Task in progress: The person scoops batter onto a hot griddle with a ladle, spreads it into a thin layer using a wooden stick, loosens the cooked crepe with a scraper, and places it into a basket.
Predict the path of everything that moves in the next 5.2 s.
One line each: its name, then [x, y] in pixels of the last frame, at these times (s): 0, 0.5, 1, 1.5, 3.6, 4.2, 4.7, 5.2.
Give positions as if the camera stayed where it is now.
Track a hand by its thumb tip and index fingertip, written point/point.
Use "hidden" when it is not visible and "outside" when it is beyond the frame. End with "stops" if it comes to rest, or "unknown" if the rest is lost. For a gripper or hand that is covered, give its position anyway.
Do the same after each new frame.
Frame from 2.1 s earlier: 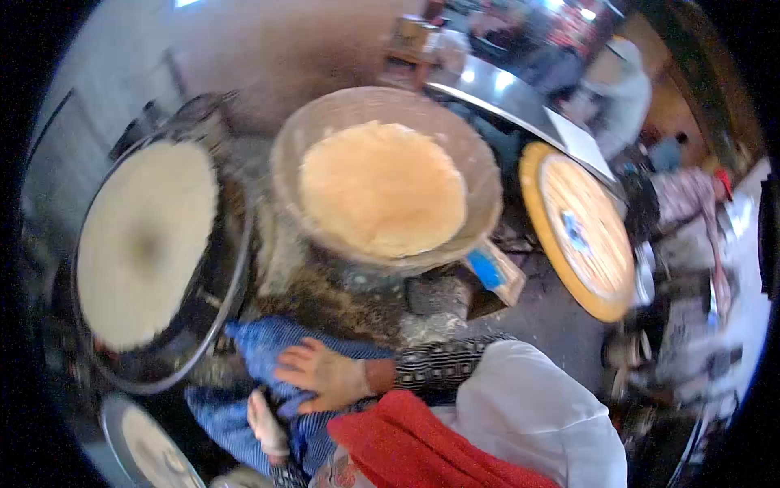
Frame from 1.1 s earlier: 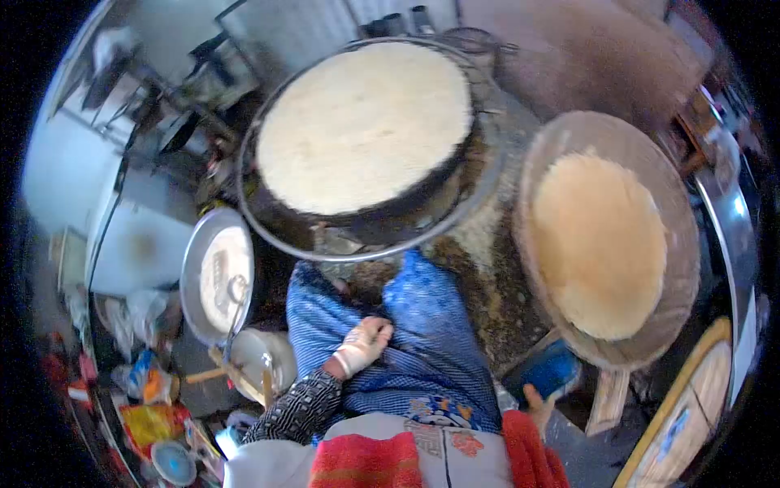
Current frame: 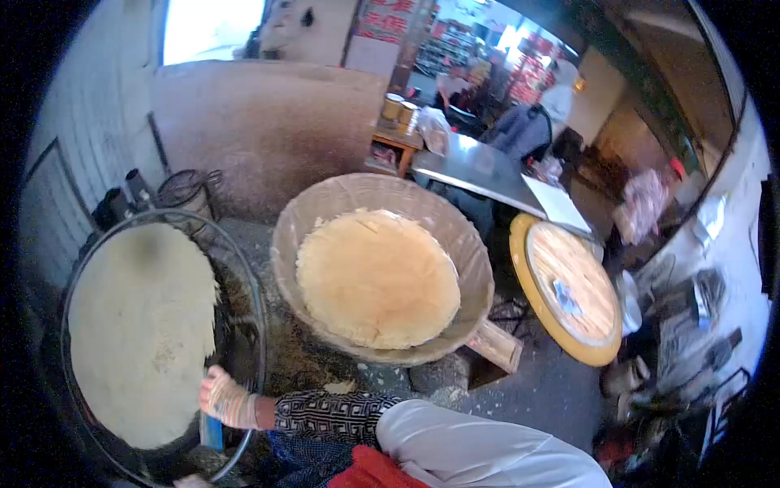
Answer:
blue scraper: [212, 427] [203, 420] [213, 420] [208, 408] hidden [149, 420] [131, 411] [132, 415]
large thin crepe: [141, 332] [141, 332] [141, 332] [141, 332] hidden [112, 326] [111, 326] [104, 344]
left hand: [207, 474]/[197, 474] [353, 448]/[335, 446] [337, 485]/[328, 480] outside unknown
right hand: [210, 400]/[214, 401] [200, 403]/[208, 404] [215, 381]/[220, 380] [211, 387]/[208, 386] unknown

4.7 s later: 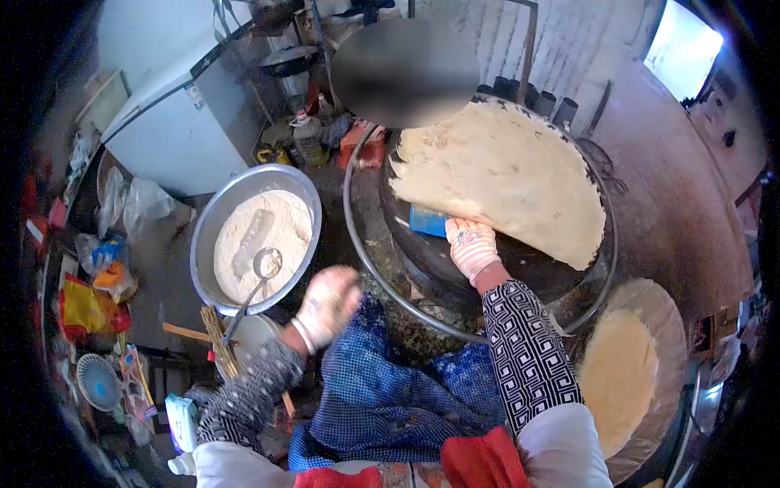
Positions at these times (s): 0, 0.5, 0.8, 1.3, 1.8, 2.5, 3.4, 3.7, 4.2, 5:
blue scraper: [433, 222] [422, 225] [422, 212] [430, 211] [439, 203] [454, 207] hidden hidden [579, 382] [527, 377]
large thin crepe: [500, 177] [486, 179] [492, 164] [498, 167] [504, 168] [535, 233] [521, 234] [522, 226] [503, 280] [524, 272]
left hand: [360, 299]/[359, 279] [430, 331]/[425, 327] [489, 405]/[499, 393] [323, 228]/[319, 207] [470, 393]/[473, 375] [384, 392]/[373, 362] [387, 396]/[377, 370] [382, 408]/[373, 381] [360, 368]/[352, 347] [465, 331]/[468, 305]
right hand: [454, 237]/[454, 224] [454, 238]/[453, 228] [447, 233]/[448, 218] [452, 230]/[453, 217] [455, 227]/[457, 211] [466, 223]/[469, 215] [494, 227]/[496, 215] [529, 247]/[531, 235] [580, 387]/[584, 376] [528, 366]/[529, 355]

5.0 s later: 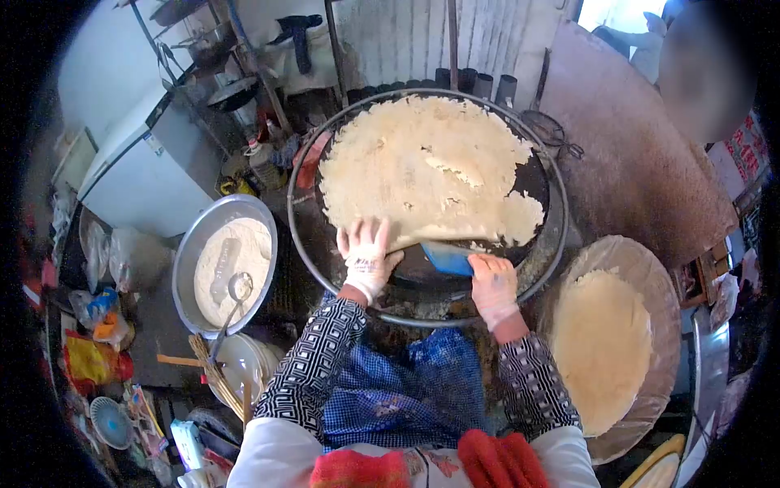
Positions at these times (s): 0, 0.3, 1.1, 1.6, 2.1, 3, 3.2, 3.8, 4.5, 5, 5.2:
blue scraper: [451, 257] [444, 266] [545, 426] [574, 478] [590, 454] stops
large thin crepe: [427, 171] [434, 152] [468, 168] [453, 149] [428, 153] [462, 214] [578, 252] [621, 269] [610, 323] stops
left hand: [398, 254]/[387, 221] [423, 195]/[423, 190] [468, 253]/[478, 217] [397, 198]/[402, 177] [387, 191]/[388, 166] [347, 241]/[344, 228] [349, 275]/[345, 248] [342, 262]/[339, 255] [351, 260]/[342, 257] [560, 372]/[561, 354] [502, 359]/[494, 347]
right hand: [476, 272]/[472, 259] [464, 272]/[461, 256] [475, 218]/[477, 218] [565, 487]/[572, 485] [575, 451]/[583, 452] [578, 216]/[575, 210] [688, 191]/[687, 191] [620, 254]/[619, 256] [571, 341]/[571, 346] [453, 378]/[468, 360] [455, 378]/[471, 365]

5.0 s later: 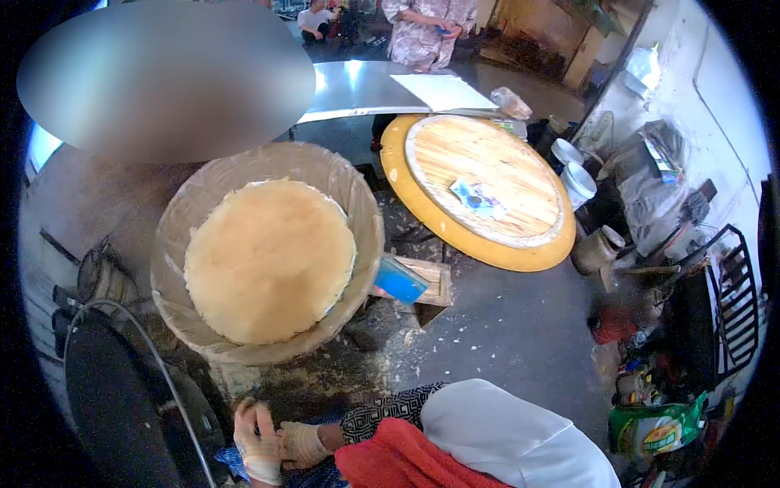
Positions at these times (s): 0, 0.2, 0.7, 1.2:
left hand: [257, 412]/[246, 400] [248, 463]/[243, 460] outside outside
right hand: [289, 467]/[273, 452] [289, 464]/[278, 448] outside outside

